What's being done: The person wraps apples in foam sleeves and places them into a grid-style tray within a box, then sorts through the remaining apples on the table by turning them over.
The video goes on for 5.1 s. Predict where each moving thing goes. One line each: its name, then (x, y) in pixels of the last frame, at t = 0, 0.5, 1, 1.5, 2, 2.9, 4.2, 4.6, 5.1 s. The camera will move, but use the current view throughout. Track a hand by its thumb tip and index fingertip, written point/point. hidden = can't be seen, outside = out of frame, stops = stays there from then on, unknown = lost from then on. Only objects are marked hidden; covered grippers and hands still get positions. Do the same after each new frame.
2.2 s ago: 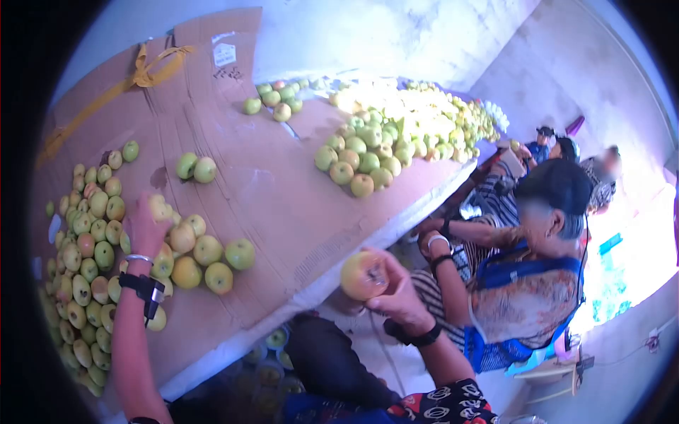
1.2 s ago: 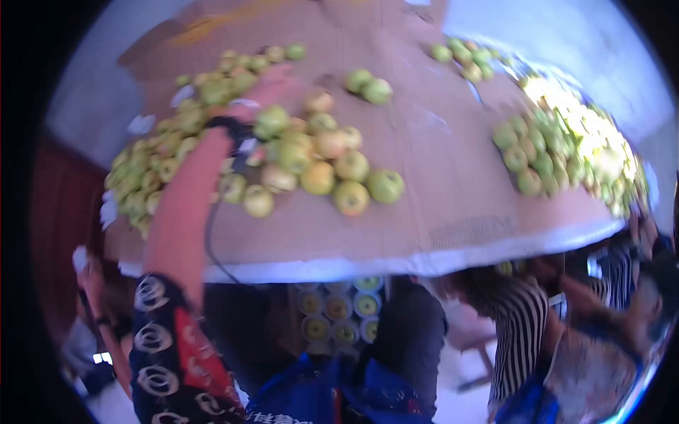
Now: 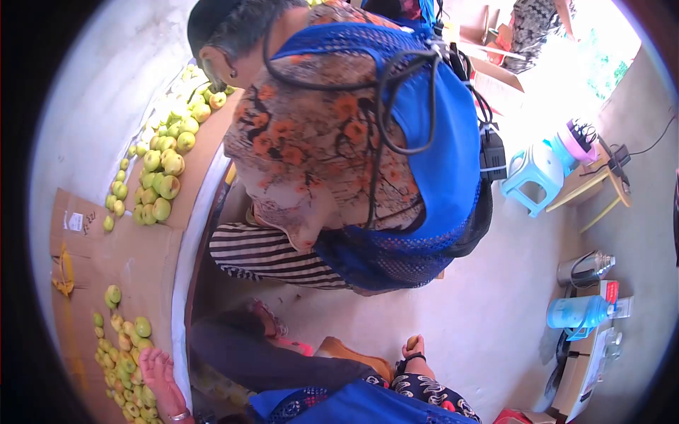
yellow-pink blemished apple: (412, 342) (431, 294) hidden hidden hidden hidden hidden hidden hidden
large green apple: hidden hidden hidden hidden (153, 390) (153, 390) (163, 411) (164, 413) (170, 412)
left hand: (157, 359)/(147, 347) (171, 365)/(161, 356) (162, 366)/(155, 354) (151, 393)/(145, 384) outside (124, 354)/(119, 350) (155, 412)/(141, 411) (143, 414)/(141, 414) (156, 421)/(154, 422)
right hand: (421, 335)/(416, 340) (434, 299)/(435, 297) (408, 301)/(404, 301) (265, 302)/(261, 298) (135, 353)/(122, 342) (121, 345)/(116, 338) (113, 288)/(112, 280) (114, 302)/(105, 294) (122, 301)/(113, 295)

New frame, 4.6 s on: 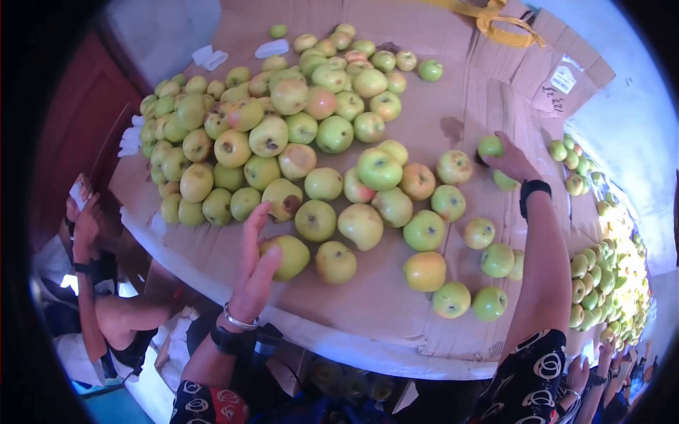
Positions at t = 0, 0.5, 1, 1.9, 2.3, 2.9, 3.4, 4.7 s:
small green apple: (490, 147) (509, 198) (488, 227) hidden hidden hidden hidden hidden
small green apple: (506, 178) (520, 230) (512, 239) hidden hidden hidden hidden hidden
left hand: (280, 249)/(267, 207) (262, 255)/(251, 227) (296, 284)/(272, 237) (248, 270)/(243, 224) (253, 267)/(241, 216) (297, 283)/(261, 214) (296, 282)/(257, 201) (245, 205)/(232, 168)
right hand: (489, 160)/(496, 133) (507, 214)/(511, 183) (474, 173)/(476, 155) (350, 68)/(366, 64) (347, 79)/(353, 77) (334, 111)/(354, 95) (333, 126)/(355, 112) (394, 56)/(417, 60)

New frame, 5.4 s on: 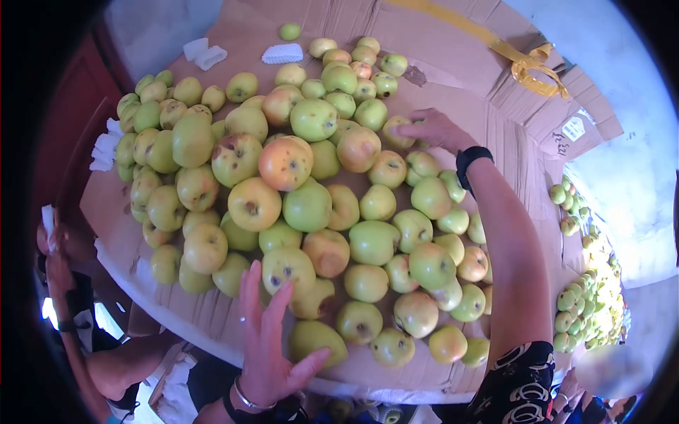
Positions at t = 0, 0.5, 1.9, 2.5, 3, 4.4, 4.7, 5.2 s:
yellowish apple: (399, 131) (506, 224) hidden hidden hidden hidden hidden hidden
left hand: (329, 353)/(283, 283) (335, 364)/(293, 318) outside outside outside outside outside/(231, 421) (244, 398)/(253, 392)
right hand: (396, 133)/(406, 125) (510, 238)/(511, 211) (538, 328)/(533, 308) (533, 359)/(538, 337) outside/(437, 413) outside outside outside

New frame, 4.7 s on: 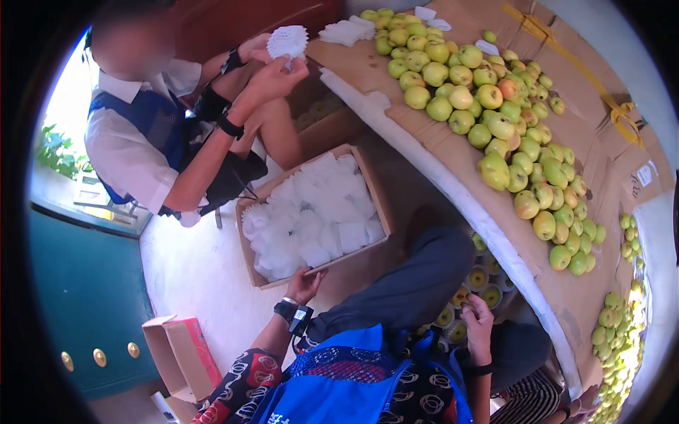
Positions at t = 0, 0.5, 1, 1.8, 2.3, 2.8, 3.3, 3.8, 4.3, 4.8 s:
large green apple: (494, 171) (494, 171) (494, 171) (494, 171) (494, 171) (494, 171) (494, 171) (484, 166) (468, 156) (401, 111)
yellow-green apple with brown spot: (501, 126) (501, 126) (501, 126) (501, 126) (501, 126) (501, 126) (501, 126) (493, 131) (482, 126) (407, 84)
left hand: (307, 269)/(318, 267) (364, 240)/(373, 242) (410, 206)/(407, 204) (491, 168)/(486, 160) (513, 171)/(513, 145) (501, 170)/(509, 145) (506, 170)/(511, 145) (496, 147)/(495, 114) (479, 126)/(484, 117) (390, 80)/(414, 82)
right hand: (466, 309)/(470, 297) (477, 318)/(482, 305) (486, 321)/(490, 311) (489, 312)/(492, 301) (488, 309)/(493, 297) (482, 304)/(488, 293) (477, 299)/(480, 288) (475, 293)/(478, 284) (475, 291)/(477, 281) (471, 292)/(472, 283)

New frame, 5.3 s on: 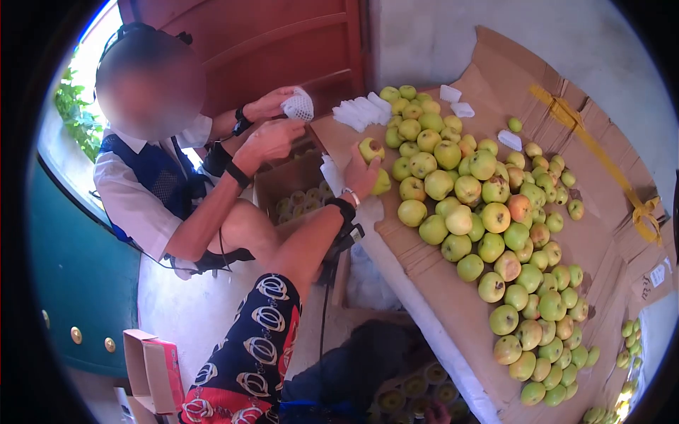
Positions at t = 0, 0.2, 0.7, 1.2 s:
large green apple: (379, 181) (384, 171) (382, 175) (372, 196)
yellow-green apple with brown spot: (371, 149) (381, 140) (386, 151) (386, 151)
left hand: (377, 159)/(359, 144) (387, 151)/(371, 133) (346, 143)/(346, 136) (358, 200)/(358, 190)

